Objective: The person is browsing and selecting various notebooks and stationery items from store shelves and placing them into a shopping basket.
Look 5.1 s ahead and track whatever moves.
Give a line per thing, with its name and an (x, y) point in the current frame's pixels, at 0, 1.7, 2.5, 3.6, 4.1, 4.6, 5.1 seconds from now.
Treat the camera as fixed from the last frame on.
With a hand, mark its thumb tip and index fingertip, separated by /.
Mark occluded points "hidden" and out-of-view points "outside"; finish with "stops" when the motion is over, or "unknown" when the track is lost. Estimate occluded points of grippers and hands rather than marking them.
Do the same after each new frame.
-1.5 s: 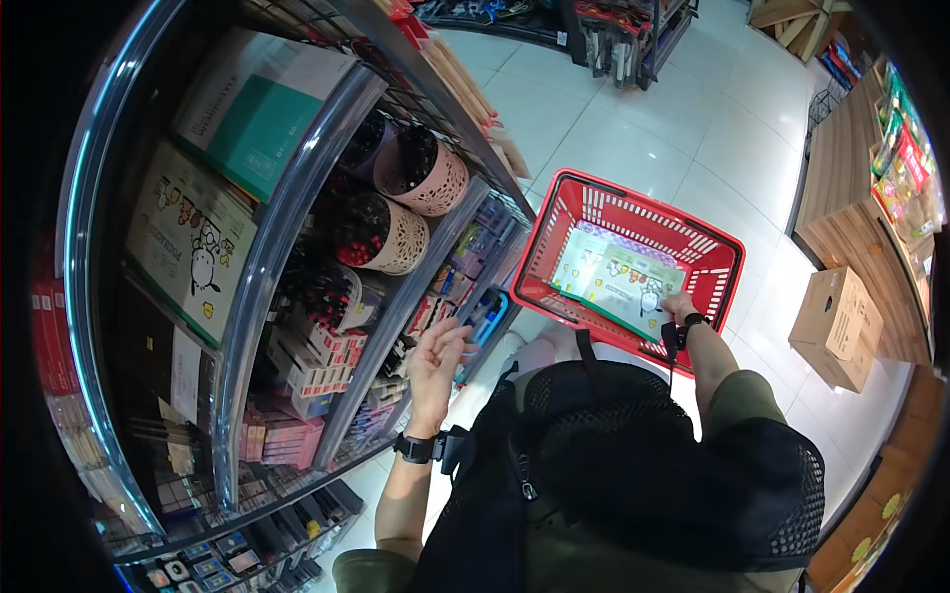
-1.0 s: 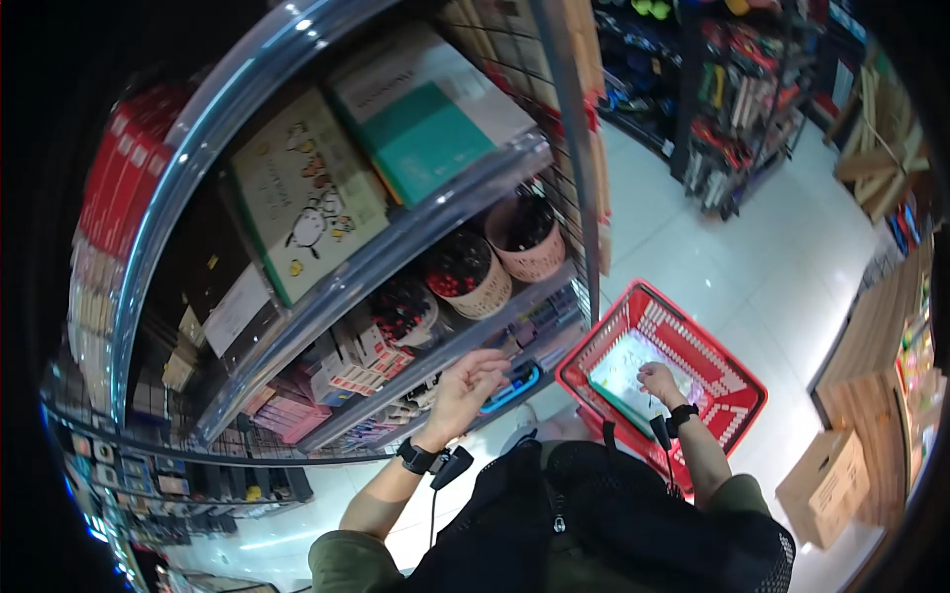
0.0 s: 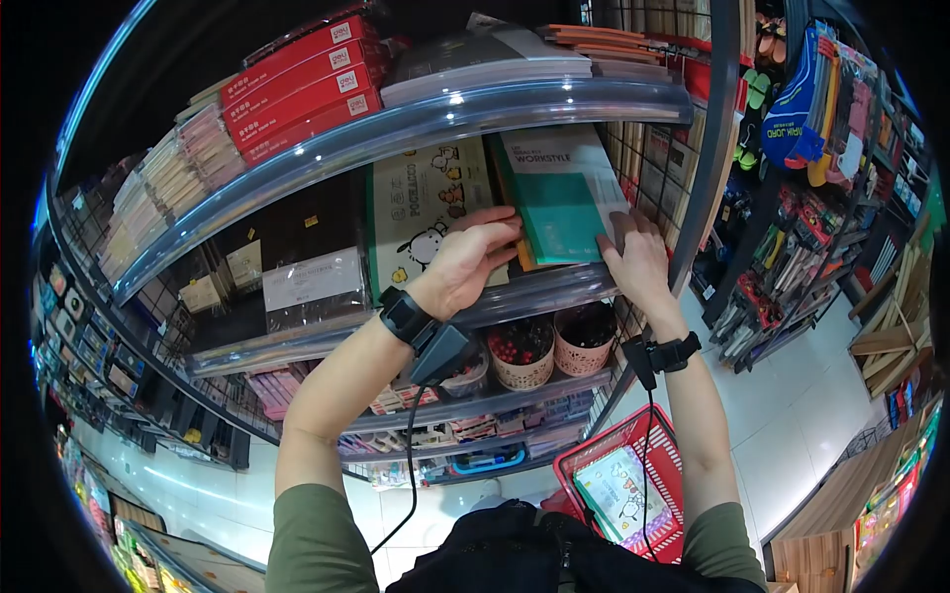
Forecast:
teal and white Workstyle notebook: (564, 193) (563, 193) (546, 229) (639, 435) (609, 469) (624, 517) (658, 492)
yellow Pochacco drawing book: (522, 249) hidden (464, 194) (621, 367) (590, 415) (568, 451) (596, 460)
left hand: (511, 223)/(516, 207) (525, 220)/(522, 204) (534, 267)/(538, 254) (586, 386)/(604, 388) (551, 413)/(566, 415) (510, 419)/(523, 417) (538, 418)/(555, 422)
right hand: (607, 235)/(619, 212) (609, 234)/(619, 213) (630, 267)/(656, 235) (675, 474)/(664, 467) (661, 490)/(653, 492) (655, 527)/(655, 529) (657, 485)/(637, 494)

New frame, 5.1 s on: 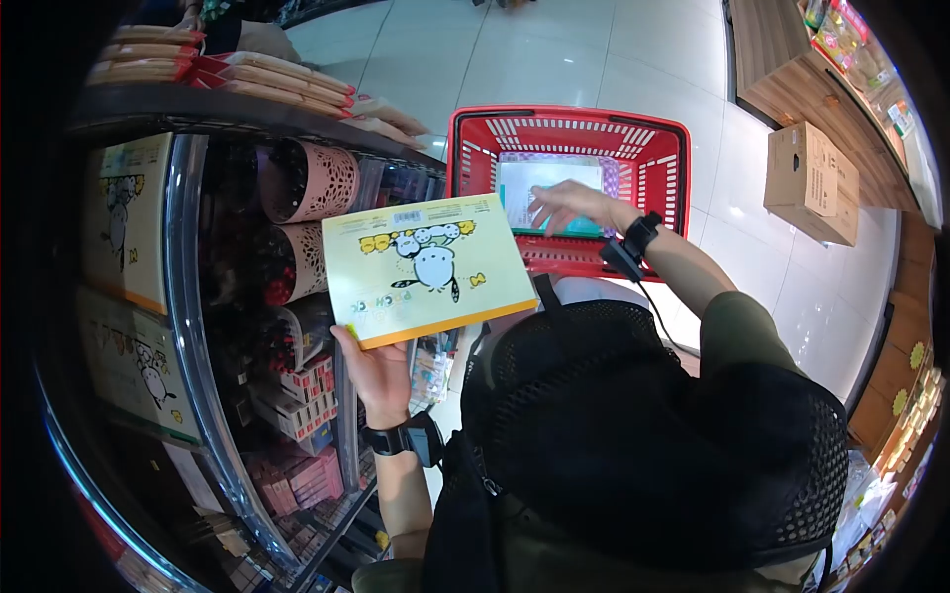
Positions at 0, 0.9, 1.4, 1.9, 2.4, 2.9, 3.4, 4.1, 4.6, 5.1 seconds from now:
yellow Pochacco drawing book: (427, 268) (558, 201) (511, 240) (511, 240) (511, 240) (511, 240) (511, 240) (511, 240) (511, 240) hidden
stack of yellow Pochacco drawing books: (126, 216) (126, 216) (126, 216) (126, 216) (117, 229) (106, 227) (111, 215) (162, 279) (295, 207) (443, 209)
left hand: (333, 325)/(357, 293) (383, 306)/(400, 294) (337, 334)/(349, 320) (124, 359)/(123, 329) (119, 334)/(122, 306) (101, 346)/(99, 314) (102, 276)/(113, 258) (234, 362)/(219, 334) (244, 373)/(258, 325) (296, 330)/(330, 299)
right hand: (539, 186)/(537, 210) (606, 202)/(606, 205) (510, 186)/(511, 184) (127, 234)/(105, 209) (131, 208)/(122, 170) (129, 202)/(122, 165) (127, 203)/(119, 165) (231, 250)/(237, 242) (454, 176)/(431, 173) (566, 181)/(549, 178)

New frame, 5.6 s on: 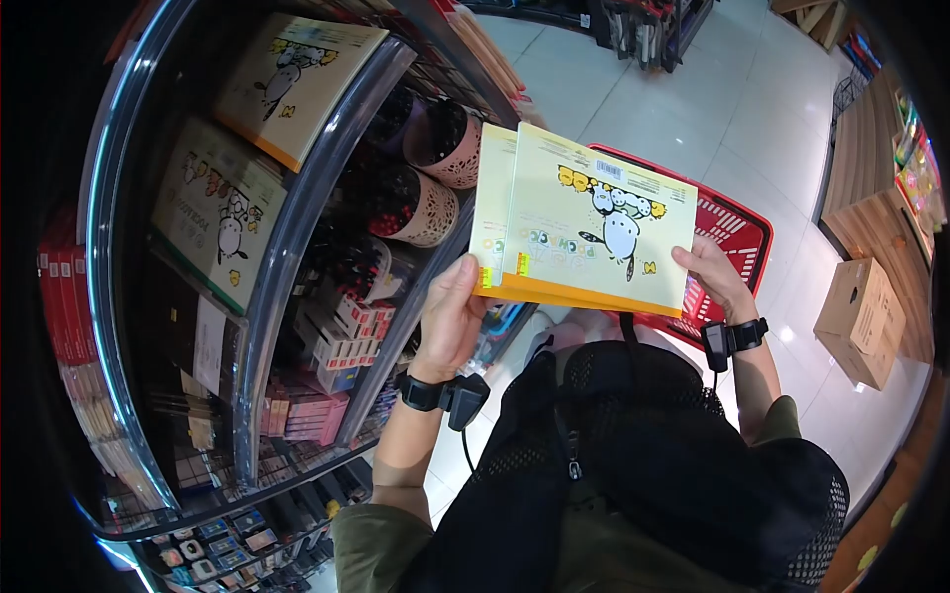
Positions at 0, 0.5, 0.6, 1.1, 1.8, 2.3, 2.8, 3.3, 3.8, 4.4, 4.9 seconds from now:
stack of yellow Pochacco drawing books: (591, 222) (596, 220) (600, 218) (641, 251) (610, 259) stops
stack of yellow Pochacco drawing books: (297, 85) (297, 85) (297, 85) (297, 85) (297, 85) (297, 85) (287, 86) (280, 83) (280, 79) (268, 135) (450, 141)
left hand: (463, 254)/(499, 248) (494, 244)/(527, 238) (497, 239)/(529, 235) (516, 255)/(529, 251) (420, 271)/(427, 257) (235, 181)/(246, 163) (241, 172)/(252, 154) (241, 170)/(252, 147) (236, 134)/(253, 127) (303, 192)/(305, 172) (431, 241)/(413, 206)
right hand: (674, 245)/(659, 236) (667, 249)/(660, 228) (670, 247)/(664, 225) (689, 265)/(686, 258) (588, 195)/(586, 184) (312, 81)/(305, 47) (312, 73)/(312, 39) (308, 75)/(311, 43) (308, 74)/(310, 42) (379, 112)/(375, 131) (574, 172)/(563, 173)

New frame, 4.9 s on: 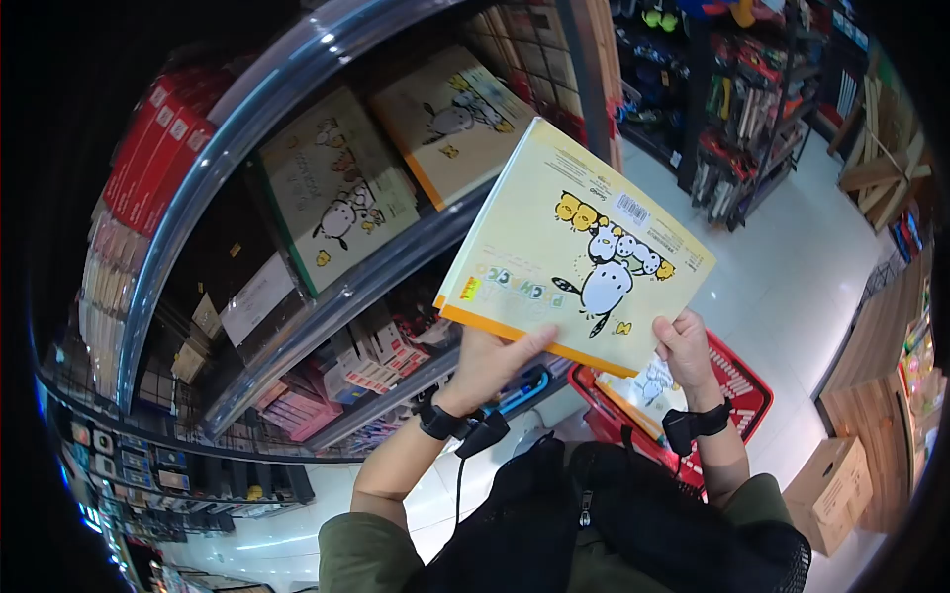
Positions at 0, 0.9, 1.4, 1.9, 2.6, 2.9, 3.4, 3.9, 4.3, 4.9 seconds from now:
stack of yellow Pochacco drawing books: (579, 252) (634, 347) (635, 351) (638, 352) (664, 375) (654, 391) (641, 386) stops
left hand: (552, 328)/(543, 294) (530, 333)/(556, 331) (525, 337)/(549, 333) (554, 346)/(576, 346) (592, 363)/(595, 355) (557, 369)/(564, 364) (509, 350)/(519, 342) (408, 190)/(416, 175) (404, 179)/(417, 168) (397, 144)/(403, 135)
right hand: (657, 315)/(646, 312) (710, 370)/(699, 357) (713, 375)/(702, 362) (696, 381)/(686, 369) (707, 396)/(708, 381) (676, 424)/(676, 420) (648, 341)/(648, 335) (494, 130)/(501, 100) stops

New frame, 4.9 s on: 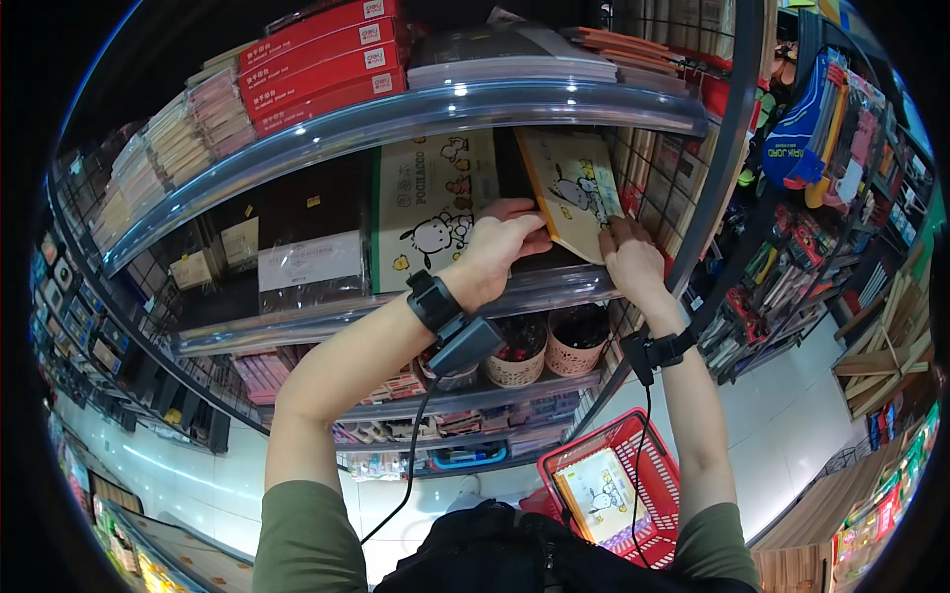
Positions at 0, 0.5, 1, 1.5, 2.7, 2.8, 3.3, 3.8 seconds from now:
yellow Pochacco drawing book: (572, 193) (573, 191) (554, 203) (647, 345) (602, 495) stops
left hand: (542, 210)/(541, 202) (557, 214)/(549, 209) (545, 251)/(551, 252) (616, 404)/(620, 398) (500, 465)/(505, 467) (493, 464)/(498, 464) (458, 427)/(465, 423) (469, 368)/(481, 342)
right hand: (607, 231)/(617, 217) (607, 231)/(616, 217) (647, 287)/(642, 285) (671, 421)/(659, 411) (601, 538)/(608, 540) (604, 518)/(601, 523) (593, 307)/(599, 284) (584, 212)/(611, 205)

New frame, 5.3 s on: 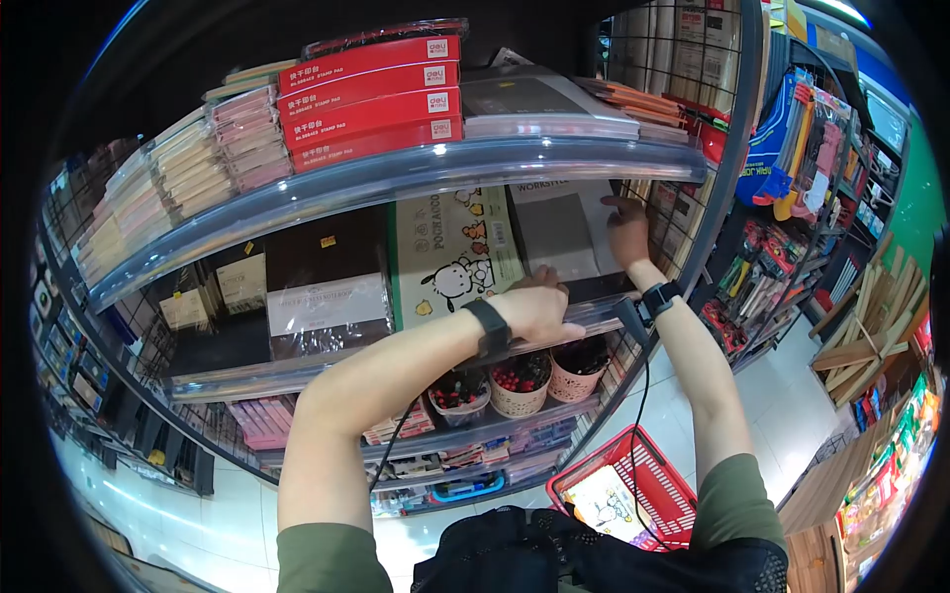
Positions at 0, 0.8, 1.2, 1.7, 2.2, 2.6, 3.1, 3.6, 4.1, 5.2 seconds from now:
plastic-wrapped dark notebook with white band: (327, 295) (327, 295) (307, 294) (306, 292) (307, 295) (312, 289) stops
stack of green Pochacco drawing books: (454, 252) (454, 252) (457, 257) (454, 257) (459, 256) (461, 256) (466, 280) (552, 376) (659, 430) (627, 519)
left hand: (580, 334)/(556, 298) (431, 336)/(422, 295) (398, 333)/(384, 284) (407, 338)/(397, 301) (414, 345)/(402, 304) (413, 349)/(404, 307) (373, 316)/(399, 297) (484, 432)/(502, 417) (585, 454)/(601, 457) (600, 512)/(594, 519)
right hand: (615, 210)/(608, 197) (530, 278)/(534, 266) (507, 278)/(519, 246) (509, 267)/(516, 237) (509, 264)/(515, 234) (516, 244)/(521, 215) (535, 279)/(526, 271) (602, 430)/(597, 408) (694, 486)/(692, 464) (643, 529)/(635, 525)

